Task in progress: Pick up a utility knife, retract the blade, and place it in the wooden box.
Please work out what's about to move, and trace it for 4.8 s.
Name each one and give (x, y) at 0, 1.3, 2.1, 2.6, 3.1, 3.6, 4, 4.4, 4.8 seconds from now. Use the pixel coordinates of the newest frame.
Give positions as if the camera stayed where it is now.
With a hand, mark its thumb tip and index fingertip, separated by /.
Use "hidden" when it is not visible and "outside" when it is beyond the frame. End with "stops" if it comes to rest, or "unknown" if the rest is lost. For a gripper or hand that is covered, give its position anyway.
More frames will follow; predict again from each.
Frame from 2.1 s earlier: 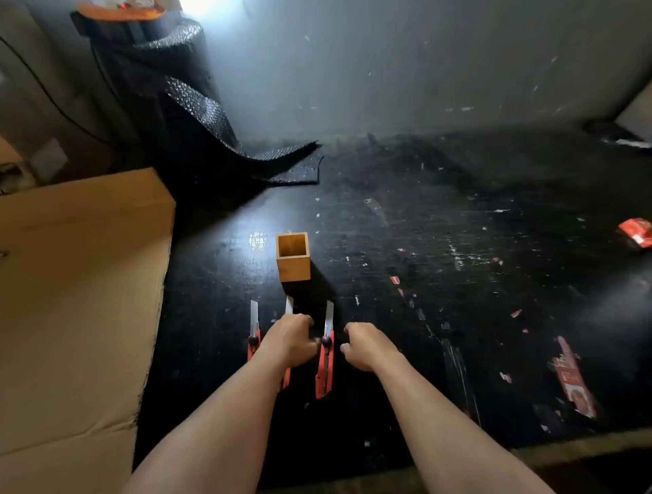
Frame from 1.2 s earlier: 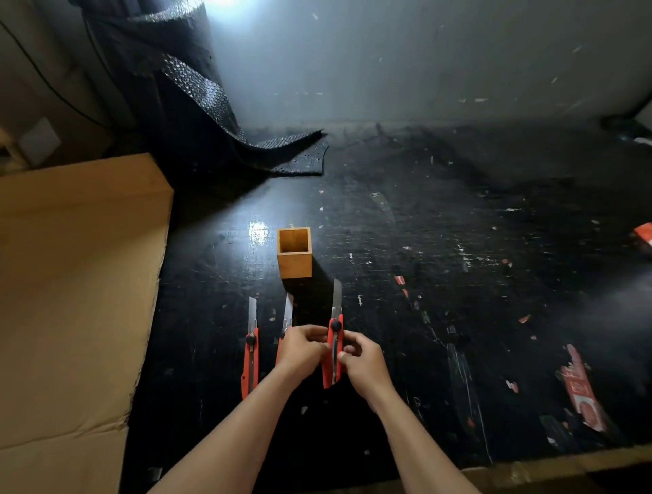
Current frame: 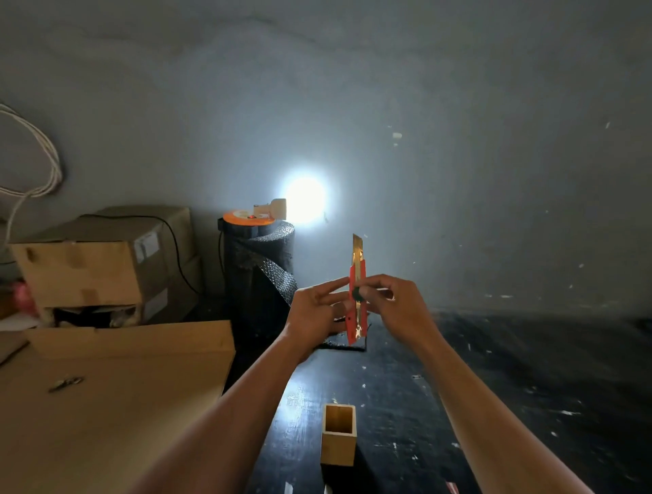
red utility knife: (357, 297) (348, 292) (355, 298) (353, 307) (347, 337) (343, 372) (342, 402) (337, 416) (340, 412)
left hand: (352, 308)/(353, 283) (345, 281)/(343, 263) (348, 290)/(348, 269) (348, 299)/(346, 277) (342, 332)/(343, 313) (329, 390)/(323, 373) (341, 427)/(327, 398) (336, 430)/(332, 405) (332, 428)/(328, 407)
right hand: (362, 285)/(354, 285) (344, 316)/(348, 307) (351, 322)/(355, 312) (351, 333)/(354, 328) (356, 318)/(359, 304) (349, 359)/(350, 353) (345, 387)/(345, 385) (343, 407)/(339, 405) (348, 397)/(345, 391)

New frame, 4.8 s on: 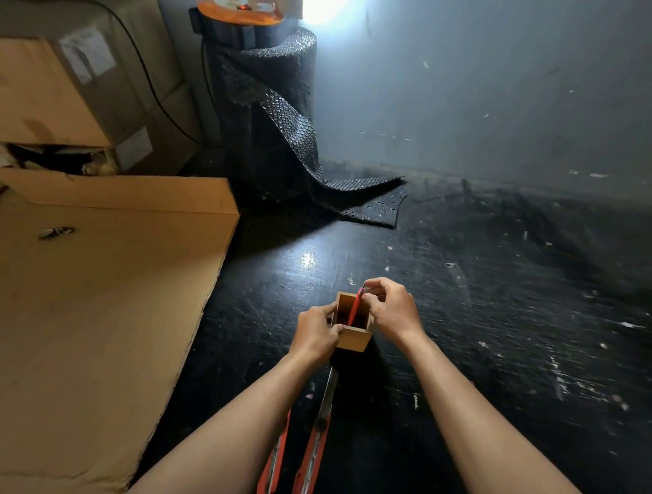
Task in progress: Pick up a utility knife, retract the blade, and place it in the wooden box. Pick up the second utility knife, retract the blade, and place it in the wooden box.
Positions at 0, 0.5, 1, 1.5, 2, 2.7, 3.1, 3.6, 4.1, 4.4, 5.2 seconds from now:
red utility knife: (356, 307) (360, 327) stops
red utility knife: (319, 435) (319, 435) (316, 482) (336, 468) (375, 417) (456, 359) (448, 333) (435, 325) (420, 305) (412, 299) (435, 266)
left hand: (343, 324)/(342, 299) (321, 379)/(320, 358) (321, 447)/(320, 426) (327, 438)/(334, 415) (353, 354)/(360, 322) (388, 286)/(414, 255) (388, 272)/(407, 239) (388, 266)/(403, 234) (389, 245)/(401, 225) (383, 238)/(398, 216) (404, 221)/(414, 191)
right hand: (367, 294)/(365, 285) (348, 362)/(350, 350) (324, 458)/(327, 432) (338, 443)/(340, 424) (371, 345)/(373, 331) (427, 250)/(413, 226) (424, 253)/(409, 231) (409, 277)/(399, 263) (402, 280)/(389, 255) (389, 305)/(382, 290) (388, 295)/(411, 265)

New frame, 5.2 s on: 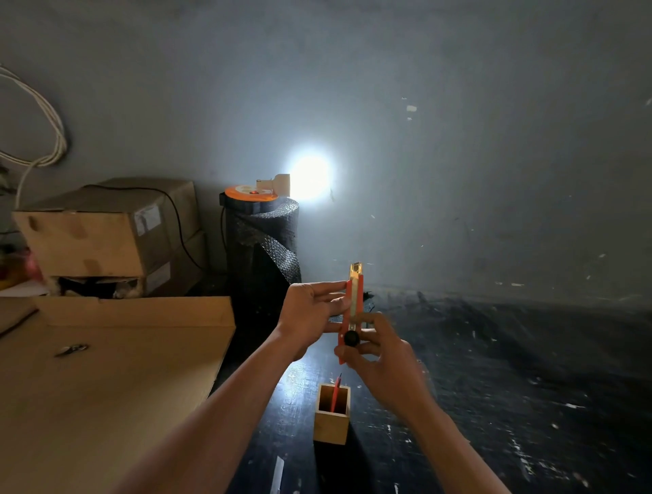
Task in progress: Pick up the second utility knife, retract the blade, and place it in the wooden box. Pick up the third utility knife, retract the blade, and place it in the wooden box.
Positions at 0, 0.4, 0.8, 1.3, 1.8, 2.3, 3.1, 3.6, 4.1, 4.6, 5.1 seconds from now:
red utility knife: (351, 313) (352, 315) (346, 321) (340, 350) (341, 372) (337, 392) stops
red utility knife: (277, 479) (277, 479) (277, 479) (277, 479) (277, 479) (277, 479) (277, 479) (277, 479) outside (263, 488) (311, 391)
left hand: (348, 304)/(352, 289) (347, 305)/(351, 290) (340, 310)/(345, 295) (337, 341)/(340, 326) (330, 396)/(313, 372) (330, 414)/(318, 387) (315, 415)/(307, 395) outside/(262, 479) outside outside (312, 395)/(315, 373)
right hand: (341, 343)/(351, 324) (346, 345)/(352, 324) (340, 348)/(349, 327) (345, 328)/(346, 317) (347, 355)/(349, 350) (346, 383)/(342, 377) (346, 389)/(343, 386) (291, 485)/(292, 477) outside outside (321, 383)/(328, 377)

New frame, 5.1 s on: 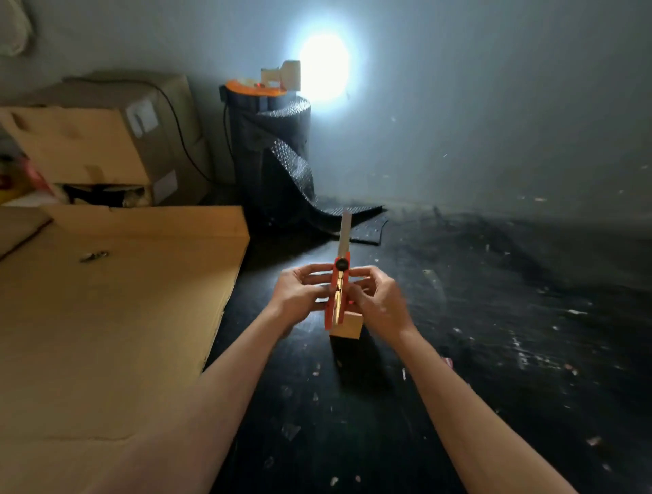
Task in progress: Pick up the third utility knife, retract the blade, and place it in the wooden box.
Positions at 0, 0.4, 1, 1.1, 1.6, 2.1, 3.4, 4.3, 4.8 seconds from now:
red utility knife: (340, 281) (380, 221) (390, 219) (388, 216) (384, 210) (384, 207) (389, 195) (375, 213) (369, 237)
left hand: (333, 293)/(336, 274) (363, 232)/(369, 210) (373, 226)/(378, 203) (372, 223)/(376, 200) (367, 219)/(374, 197) (362, 218)/(371, 194) (374, 202)/(380, 179) (363, 217)/(365, 196) (357, 245)/(363, 227)
right hand: (343, 282)/(349, 277) (386, 198)/(376, 189) (383, 211)/(379, 208) (383, 215)/(377, 209) (378, 235)/(367, 219) (374, 239)/(365, 220) (369, 233)/(377, 223) (363, 248)/(375, 243) (371, 221)/(373, 204)

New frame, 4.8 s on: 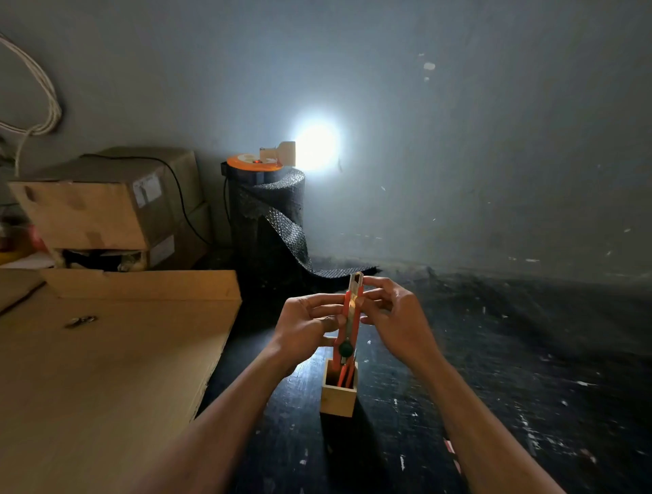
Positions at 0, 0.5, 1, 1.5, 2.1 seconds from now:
red utility knife: (349, 322) (346, 334) (335, 348) (335, 353) (337, 362)
left hand: (342, 322)/(349, 303) (329, 343)/(327, 333) (336, 386)/(323, 358) (339, 385)/(329, 358) (336, 385)/(332, 362)
right hand: (355, 298)/(357, 280) (355, 318)/(354, 301) (344, 338)/(338, 321) (344, 336)/(340, 332) (351, 343)/(342, 339)

